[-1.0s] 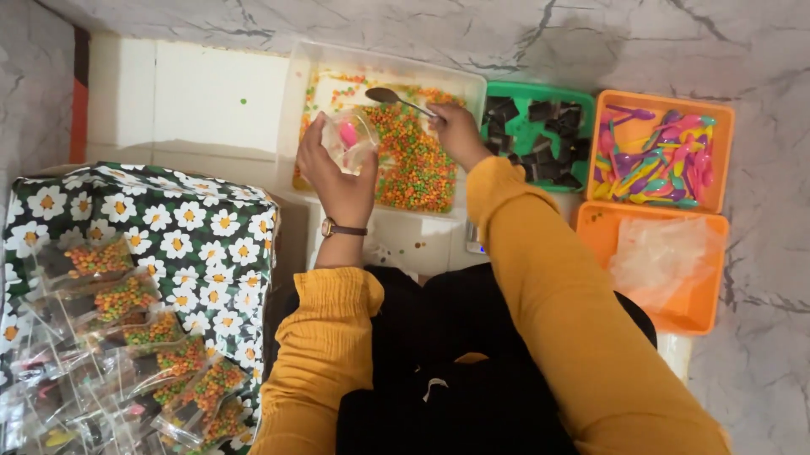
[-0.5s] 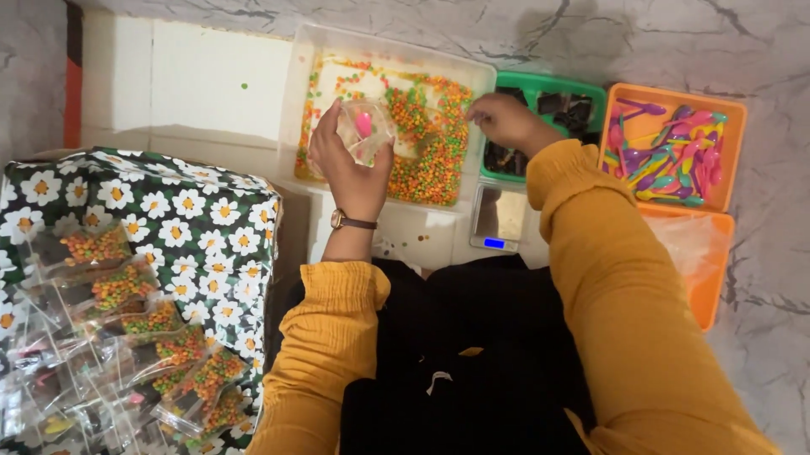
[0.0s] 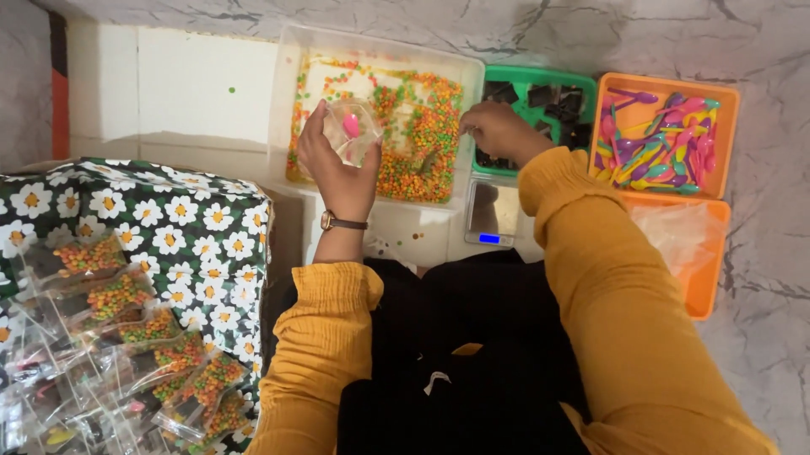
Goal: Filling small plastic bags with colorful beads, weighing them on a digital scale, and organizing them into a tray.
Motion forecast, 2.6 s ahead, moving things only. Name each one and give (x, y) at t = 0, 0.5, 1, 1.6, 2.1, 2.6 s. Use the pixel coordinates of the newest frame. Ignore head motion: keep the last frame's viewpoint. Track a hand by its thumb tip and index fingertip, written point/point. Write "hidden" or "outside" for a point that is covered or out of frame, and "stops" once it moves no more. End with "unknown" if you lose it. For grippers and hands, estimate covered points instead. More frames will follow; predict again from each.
metal spoon: (448, 143) (456, 151) (481, 75) (466, 147) (468, 184) (485, 170)
small clear plastic bag with pink spoon: (351, 131) (351, 134) (355, 134) (359, 134) (364, 139) (392, 150)
left hand: (380, 141)/(324, 103) (382, 144)/(323, 105) (379, 148)/(328, 106) (382, 149)/(334, 106) (385, 152)/(340, 112) (403, 172)/(384, 126)
right hand: (470, 131)/(466, 134) (474, 146)/(469, 146) (497, 88)/(492, 80) (488, 152)/(483, 146) (484, 177)/(479, 179) (513, 161)/(507, 165)

